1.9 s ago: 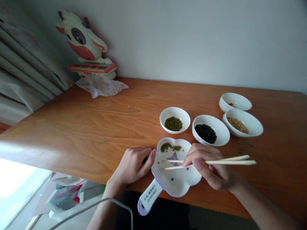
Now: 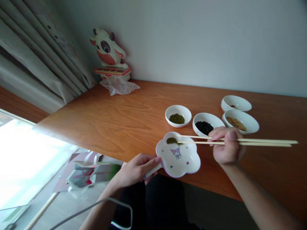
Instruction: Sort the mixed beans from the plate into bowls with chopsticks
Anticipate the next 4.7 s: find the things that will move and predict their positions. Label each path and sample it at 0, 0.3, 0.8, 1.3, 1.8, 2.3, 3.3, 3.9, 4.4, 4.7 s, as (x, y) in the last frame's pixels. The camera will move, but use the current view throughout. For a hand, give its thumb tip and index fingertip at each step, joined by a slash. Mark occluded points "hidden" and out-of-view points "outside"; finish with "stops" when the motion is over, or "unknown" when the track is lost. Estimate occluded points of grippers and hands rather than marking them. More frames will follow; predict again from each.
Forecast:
pair of wooden chopsticks: (233, 142) (216, 146) (221, 149) (223, 145) (223, 146) (223, 145) (224, 146) (223, 148) (223, 146) (227, 140)
left hand: (162, 158)/(153, 178) (167, 159)/(156, 175) (164, 140)/(157, 150) (161, 142)/(154, 151) stops
right hand: (228, 132)/(216, 141) (203, 141)/(198, 148) (211, 145)/(204, 154) (239, 139)/(214, 151) (242, 140)/(213, 152) (235, 137)/(211, 150) (228, 134)/(209, 151) (228, 137)/(208, 152) (228, 134)/(207, 152) (253, 126)/(217, 143)

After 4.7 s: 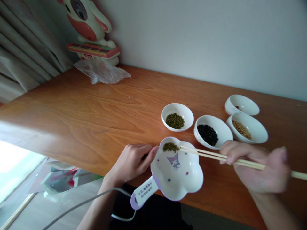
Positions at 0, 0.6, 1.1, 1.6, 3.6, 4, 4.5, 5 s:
pair of wooden chopsticks: (245, 163) (241, 163) (237, 166) (237, 165) (251, 166) (248, 167) (244, 164) (242, 164)
right hand: (290, 151)/(229, 163) (277, 154)/(219, 165) (257, 156)/(211, 166) (259, 154)/(211, 167) (255, 151)/(221, 164) (264, 156)/(216, 164) (257, 151)/(215, 166) (260, 153)/(214, 166)

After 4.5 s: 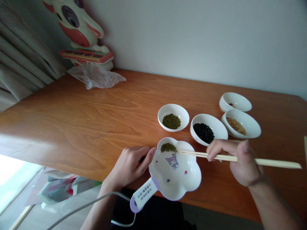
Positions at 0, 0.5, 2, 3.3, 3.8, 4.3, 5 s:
pair of wooden chopsticks: (238, 160) (236, 159) (230, 158) (229, 151) (229, 155) (226, 155) (236, 153)
right hand: (249, 146)/(211, 163) (251, 147)/(210, 163) (248, 145)/(207, 163) (249, 134)/(209, 156) (243, 140)/(207, 160) (241, 139)/(206, 161) (272, 140)/(216, 160)

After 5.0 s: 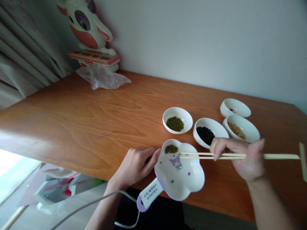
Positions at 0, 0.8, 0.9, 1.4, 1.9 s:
pair of wooden chopsticks: (239, 156) (232, 155) (232, 155) (233, 156) (231, 159)
right hand: (273, 145)/(220, 162) (254, 141)/(214, 160) (255, 140)/(215, 160) (257, 143)/(215, 162) (252, 147)/(212, 165)

